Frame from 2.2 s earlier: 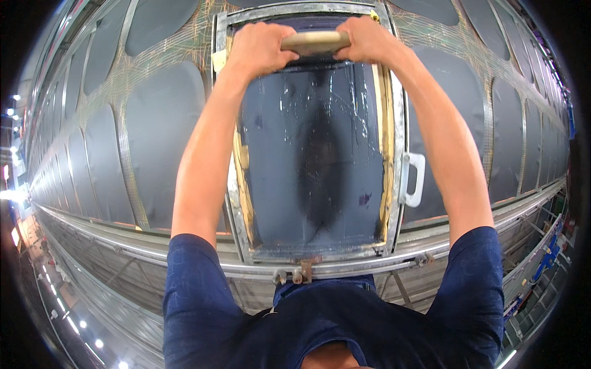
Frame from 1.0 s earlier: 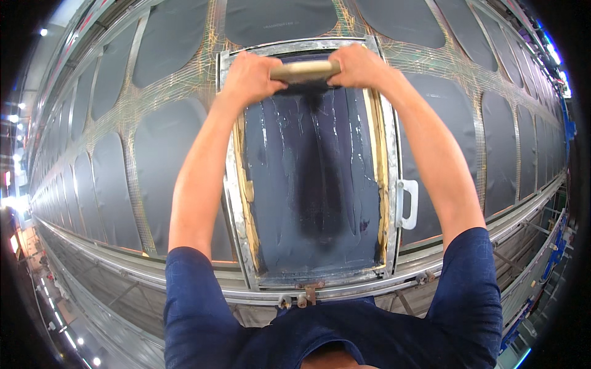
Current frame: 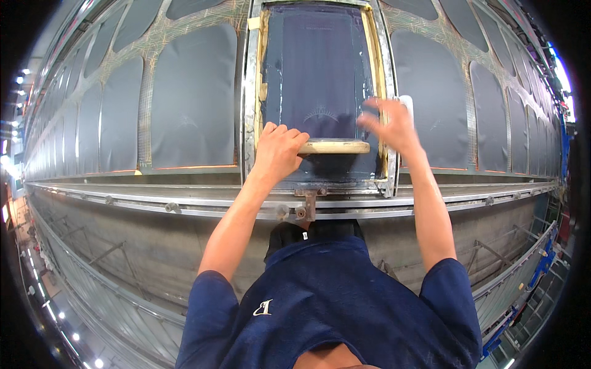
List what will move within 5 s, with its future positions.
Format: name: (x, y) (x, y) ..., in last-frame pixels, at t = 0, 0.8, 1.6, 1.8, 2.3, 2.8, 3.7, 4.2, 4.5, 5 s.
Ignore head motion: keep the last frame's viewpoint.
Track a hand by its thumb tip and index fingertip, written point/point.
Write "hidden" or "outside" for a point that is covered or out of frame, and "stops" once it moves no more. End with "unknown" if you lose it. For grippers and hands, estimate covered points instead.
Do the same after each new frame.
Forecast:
wooden-handled squeegee: (327, 149) (212, 148) (200, 75) (204, 41) (209, 24) (202, 155) (208, 21) (202, 148) (199, 154) (153, 158)
metal screen-printing frame with handle: (318, 88) (224, 89) (217, 102) (210, 95) (210, 95) (210, 95) (210, 95) (210, 95) (223, 95) (176, 93)
left hand: (294, 152)/(303, 140) (191, 159)/(195, 149) (179, 83)/(183, 73) (184, 49)/(184, 42) (196, 37)/(196, 28) (182, 157)/(183, 151) (196, 33)/(196, 23) (183, 150)/(184, 143) (180, 158)/(183, 148) (140, 164)/(141, 156)
right hand: (367, 125)/(373, 109) (302, 80)/(303, 90) (279, 97)/(287, 105) (252, 55)/(261, 47) (223, 32)/(229, 24) (223, 157)/(221, 149) (221, 29)/(231, 22) (216, 151)/(220, 139) (281, 80)/(295, 85) (218, 84)/(225, 90)

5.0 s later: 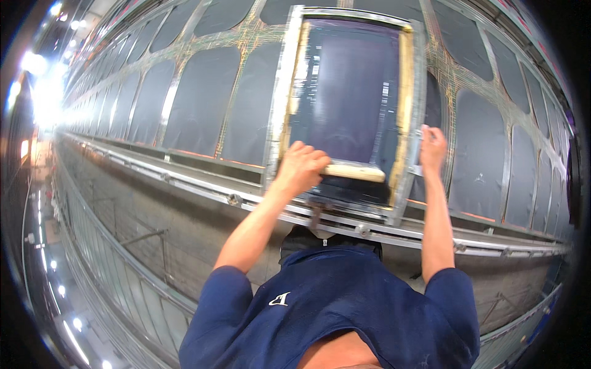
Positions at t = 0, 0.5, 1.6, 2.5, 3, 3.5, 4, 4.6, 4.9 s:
wooden-handled squeegee: (345, 172) (269, 180) (304, 42) (300, 54) (306, 38) (279, 156) (272, 161) (191, 161) (195, 142)
metal screen-printing frame with handle: (349, 105) (293, 100) (292, 106) (292, 106) (292, 106) (292, 106) (300, 110) (222, 97) (225, 101)
left hand: (314, 171)/(326, 164) (246, 175)/(254, 170) (288, 52)/(290, 43) (283, 62)/(281, 55) (290, 47)/(291, 38) (259, 153)/(257, 149) (252, 159)/(256, 155) (178, 160)/(180, 155) (183, 139)/(186, 135)
right hand: (425, 126)/(424, 133) (361, 111)/(365, 118) (315, 54)/(321, 47) (314, 65)/(320, 58) (317, 50)/(323, 45) (292, 162)/(300, 153) (367, 111)/(373, 119) (264, 95)/(271, 100) (266, 100)/(273, 104)

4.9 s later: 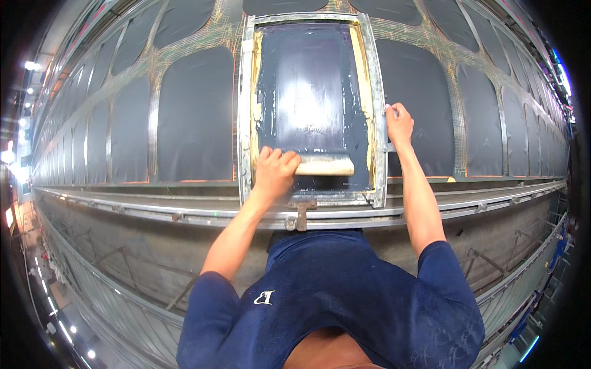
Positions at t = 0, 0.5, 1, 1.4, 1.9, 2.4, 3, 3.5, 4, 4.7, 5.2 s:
wooden-handled squeegee: (316, 166) (311, 40) (313, 42) (322, 166) (316, 48) (311, 29) (318, 165) (310, 172) (197, 172) (209, 100) (216, 40)
metal screen-printing frame with handle: (310, 105) (311, 104) (311, 104) (311, 104) (311, 104) (311, 104) (311, 104) (312, 106) (219, 106) (224, 111) (223, 112)
left hand: (288, 164)/(296, 159) (293, 47)/(292, 40) (296, 52)/(295, 42) (292, 164)/(297, 159) (297, 56)/(295, 48) (297, 41)/(295, 29) (293, 168)/(297, 160) (281, 177)/(287, 167) (186, 178)/(185, 170) (189, 107)/(194, 95) (205, 51)/(205, 41)
right hand: (387, 105)/(390, 109) (344, 39)/(347, 27) (331, 54)/(334, 46) (342, 167)/(342, 160) (333, 58)/(336, 50) (328, 41)/(333, 34) (342, 157)/(349, 141) (394, 94)/(396, 101) (275, 102)/(280, 105) (279, 112)/(288, 116) (229, 44)/(236, 36)

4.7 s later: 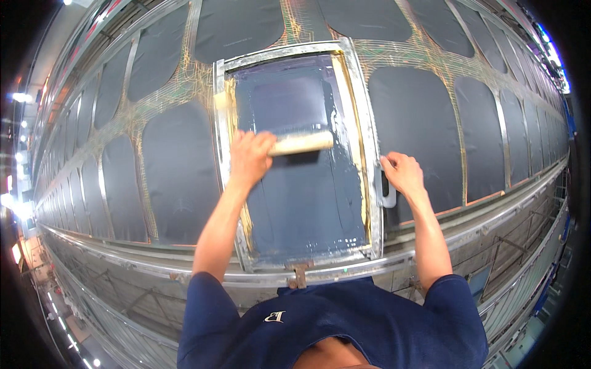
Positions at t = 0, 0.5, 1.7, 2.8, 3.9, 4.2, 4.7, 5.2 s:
wooden-handled squeegee: (294, 145) (285, 63) (293, 97) (313, 226) (210, 254) (203, 237) (190, 118) (189, 103)
metal screen-printing frame with handle: (295, 152) (299, 154) (299, 154) (299, 154) (207, 165) (211, 166) (208, 170) (208, 170)
left hand: (263, 155)/(273, 139) (271, 78)/(267, 64) (272, 111)/(271, 101) (287, 233)/(290, 224) (194, 255)/(194, 250) (187, 239)/(188, 232) (176, 128)/(174, 120) (181, 118)/(179, 106)
right hand: (381, 157)/(386, 159) (307, 70)/(311, 60) (317, 106)/(320, 96) (328, 229)/(332, 215) (266, 157)/(273, 160) (268, 162)/(277, 163) (198, 117)/(204, 98) (201, 110)/(208, 98)

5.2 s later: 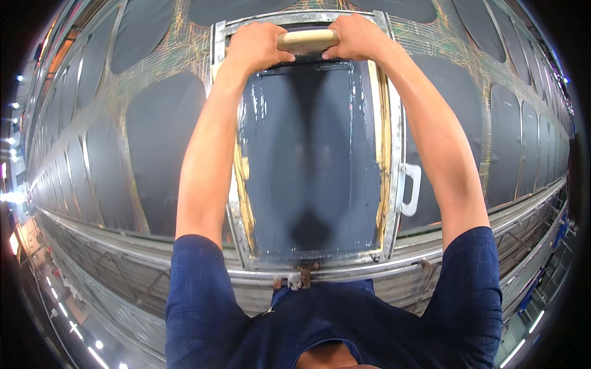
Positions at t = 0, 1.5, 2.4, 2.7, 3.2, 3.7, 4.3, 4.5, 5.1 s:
wooden-handled squeegee: (307, 42) (306, 40) (323, 231) (295, 236) (199, 249) (177, 185) (169, 63) (171, 73) (195, 228)
metal screen-printing frame with handle: (310, 140) (310, 140) (313, 134) (293, 138) (193, 141) (198, 147) (195, 153) stops
left hand: (291, 60)/(284, 41) (289, 57)/(283, 38) (293, 233)/(299, 228) (263, 238)/(269, 230) (181, 249)/(182, 245) (157, 185)/(160, 179) (157, 79)/(155, 67) (160, 93)/(157, 80) (178, 225)/(175, 225)
right hand: (327, 57)/(335, 43) (325, 56)/(332, 41) (413, 141)/(414, 142) (402, 136)/(402, 144) (267, 142)/(275, 147) (256, 156)/(271, 153) (182, 70)/(188, 56) (185, 84)/(192, 70) (212, 229)/(208, 221)

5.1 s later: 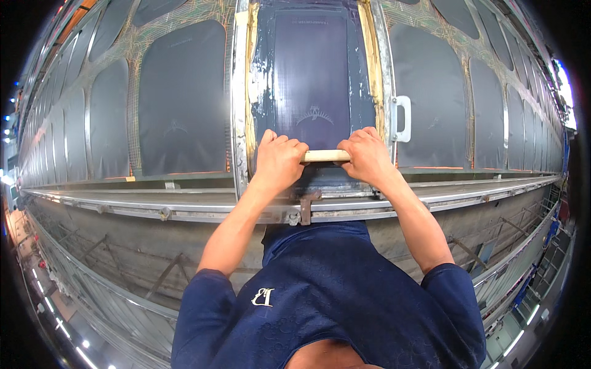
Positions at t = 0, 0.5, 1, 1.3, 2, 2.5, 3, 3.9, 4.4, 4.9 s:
wooden-handled squeegee: (326, 158) outside (317, 25) (324, 134) (316, 167) (178, 173) (185, 169) (188, 20) (187, 157) (184, 45)
metal screen-printing frame with handle: (313, 89) (313, 89) (313, 89) (313, 89) (316, 89) (196, 91) (201, 97) stops
left hand: (299, 157)/(299, 154) (299, 9)/outside (301, 37)/(297, 26) (302, 138)/(300, 132) (284, 173)/(291, 160) (164, 182)/(165, 174) (166, 171)/(169, 161) (175, 35)/(176, 23) (169, 159)/(170, 152) (169, 58)/(168, 51)
right hand: (345, 160)/(343, 150) (329, 13)/(333, 5) (333, 40)/(337, 31) (342, 142)/(343, 131) (407, 82)/(409, 92) (258, 82)/(265, 85) (262, 88)/(270, 90) (199, 26)/(206, 18) (206, 157)/(202, 149) (198, 51)/(204, 41)

